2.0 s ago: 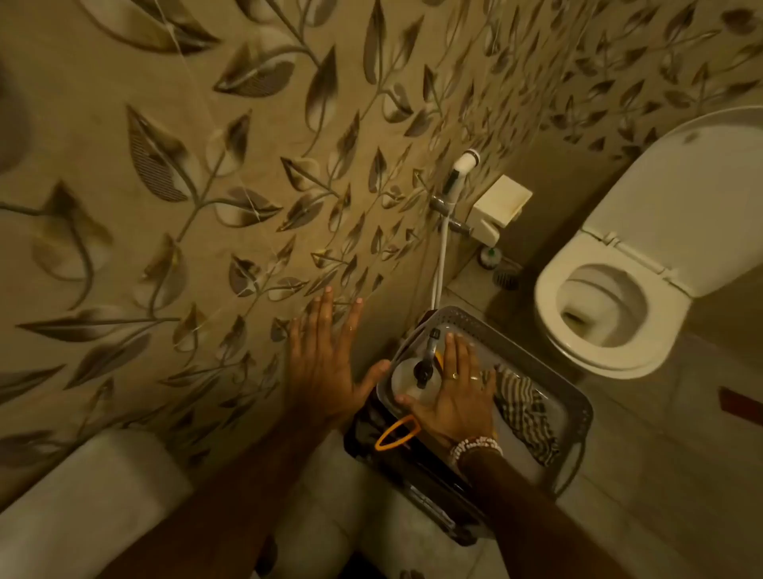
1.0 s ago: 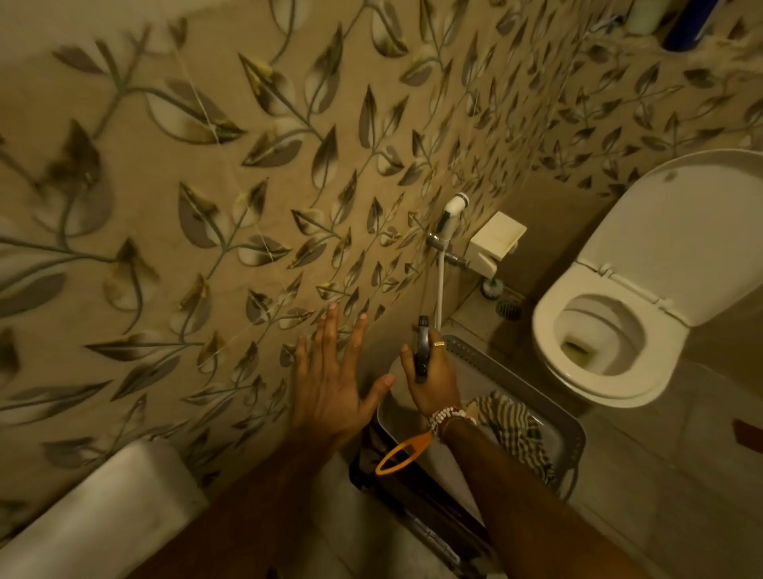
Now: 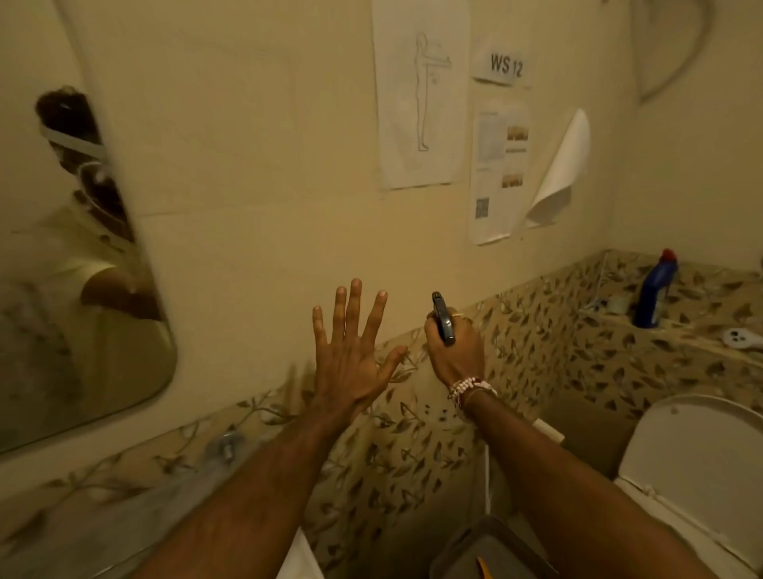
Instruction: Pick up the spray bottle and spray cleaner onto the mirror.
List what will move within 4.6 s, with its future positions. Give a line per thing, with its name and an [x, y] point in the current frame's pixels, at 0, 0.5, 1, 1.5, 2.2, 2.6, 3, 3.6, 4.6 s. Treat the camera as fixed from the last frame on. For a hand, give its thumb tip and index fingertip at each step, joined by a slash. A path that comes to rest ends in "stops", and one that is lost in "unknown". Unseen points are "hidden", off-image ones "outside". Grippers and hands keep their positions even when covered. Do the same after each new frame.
white spray bottle with black nozzle: [444, 376] [298, 334] [25, 236] outside outside outside outside [50, 445] outside
left hand: [400, 343]/[374, 291] [221, 297]/[173, 229] outside outside outside outside outside outside outside
right hand: [431, 316]/[433, 333] [268, 265]/[263, 257] outside outside outside outside outside outside outside

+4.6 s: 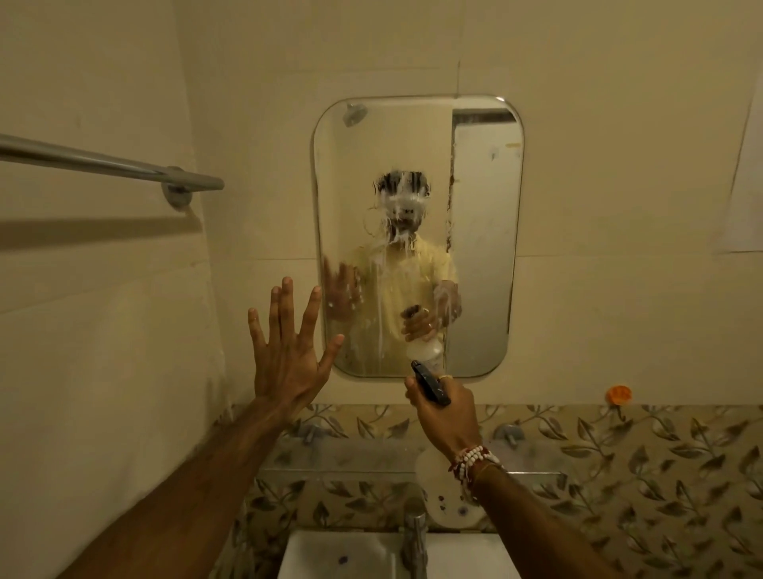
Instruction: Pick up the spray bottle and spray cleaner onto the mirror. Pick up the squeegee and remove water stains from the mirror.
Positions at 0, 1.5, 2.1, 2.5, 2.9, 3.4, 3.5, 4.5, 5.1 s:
white spray bottle with black nozzle: [447, 463] [475, 378] [487, 398] [580, 448] [728, 519] outside outside outside outside
left hand: [337, 334]/[311, 288] [384, 309]/[358, 262] [401, 323]/[377, 274] [496, 368]/[477, 320] [647, 449]/[622, 396] [716, 562]/[692, 506] outside/[691, 525] outside outside
right hand: [408, 377]/[418, 398] [436, 297]/[443, 313] [469, 315]/[472, 333] [565, 366]/[578, 388] [679, 445]/[705, 450] [730, 561]/outside outside outside outside

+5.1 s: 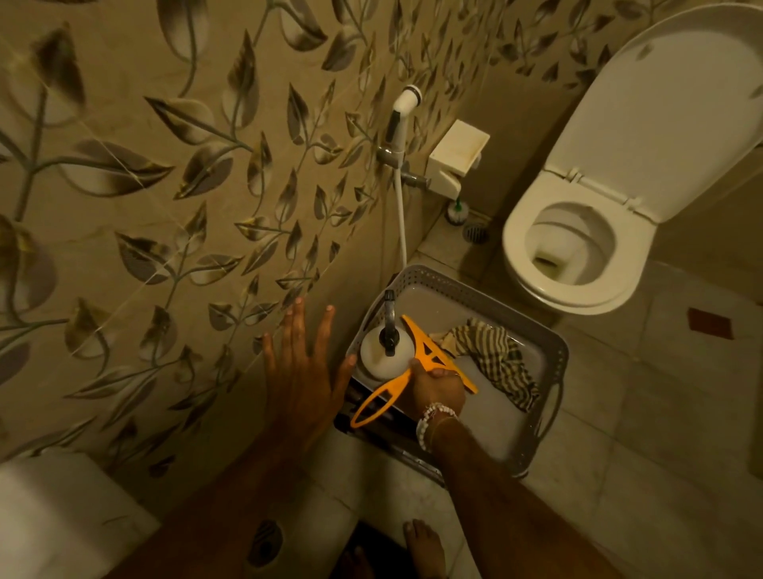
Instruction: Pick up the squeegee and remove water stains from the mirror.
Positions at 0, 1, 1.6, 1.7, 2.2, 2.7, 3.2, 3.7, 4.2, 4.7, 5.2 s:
orange squeegee: [414, 371] [497, 231] hidden hidden hidden hidden hidden hidden hidden hidden hidden
left hand: [348, 349]/[322, 308] [307, 192]/[210, 62] unknown
right hand: [420, 362]/[425, 376] [493, 225]/[514, 217] unknown

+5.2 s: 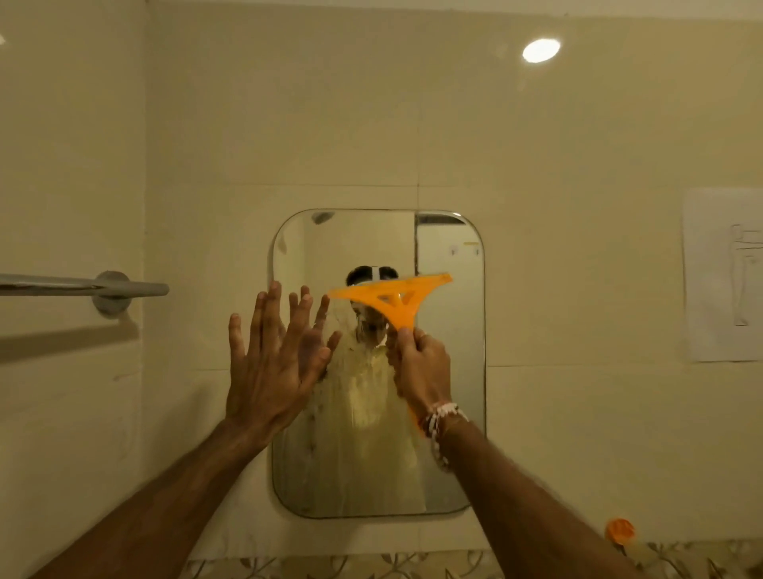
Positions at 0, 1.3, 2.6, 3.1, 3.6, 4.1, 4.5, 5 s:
orange squeegee: [403, 322] [476, 262] [427, 305] [425, 419] [370, 321] [370, 442] [319, 347] [344, 478]
left hand: [325, 347]/[300, 293] [353, 354]/[333, 300] [334, 368]/[309, 314] [324, 383]/[303, 329] [299, 383]/[277, 332] [284, 397]/[263, 347] [263, 397]/[239, 349] [272, 419]/[253, 371]
right hand: [404, 320]/[390, 339] [477, 261]/[459, 283] [433, 307]/[415, 329] [426, 423]/[416, 456] [372, 325]/[359, 345] [373, 446]/[368, 479] [320, 350]/[316, 375] [347, 486]/[349, 505]

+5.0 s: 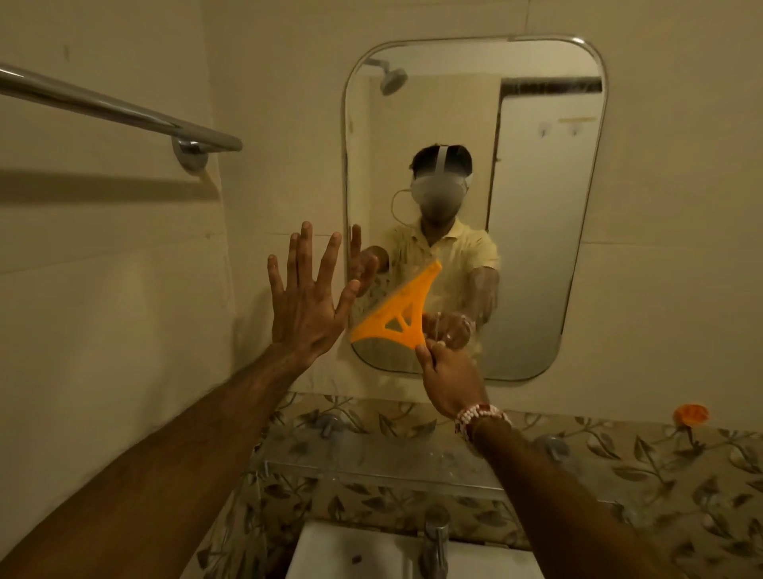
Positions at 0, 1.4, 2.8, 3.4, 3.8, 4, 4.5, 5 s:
orange squeegee: [416, 340] [510, 256] [518, 382] [445, 388] [389, 366] [393, 366] [486, 376] [561, 391]
left hand: [351, 281]/[331, 235] [422, 263]/[395, 213] [438, 305]/[420, 257] [391, 313]/[372, 269] [339, 317]/[320, 275] [351, 317]/[332, 275] [423, 320]/[406, 276] [464, 325]/[446, 282]
right hand: [420, 346]/[420, 363] [514, 256]/[488, 278] [522, 391]/[505, 414] [447, 392]/[448, 409] [391, 361]/[410, 377] [395, 360]/[414, 377] [490, 372]/[507, 387] [571, 389]/[585, 405]

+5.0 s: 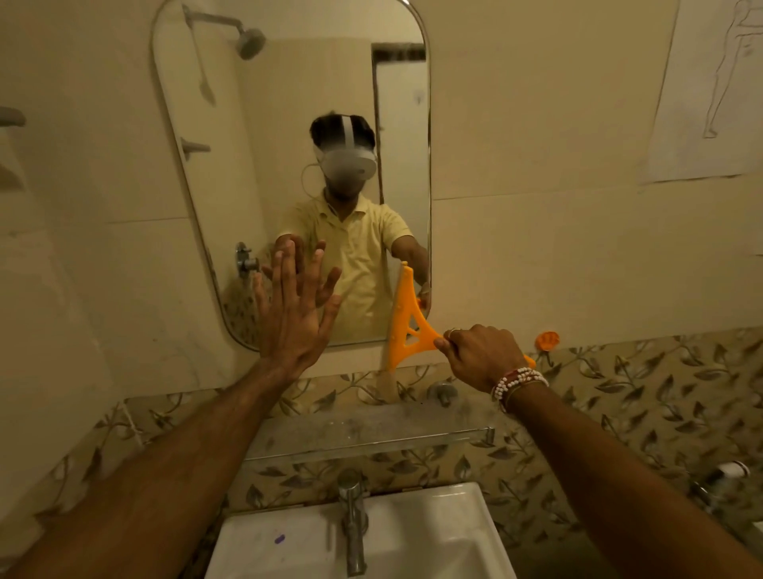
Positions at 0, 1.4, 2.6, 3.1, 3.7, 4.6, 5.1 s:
orange squeegee: [434, 340] [302, 177] [256, 347] [384, 354] [481, 356] outside outside
left hand: [333, 293]/[312, 252] [206, 236]/[177, 192] [204, 293]/[180, 252] [310, 305]/[295, 259] [374, 316]/[362, 269] [689, 455]/[679, 404] [732, 562]/[722, 516]
right hand: [440, 337]/[456, 349] [309, 183]/[292, 209] [262, 348]/[277, 366] [385, 351]/[403, 366] [485, 350]/[499, 372] outside/[747, 570] outside

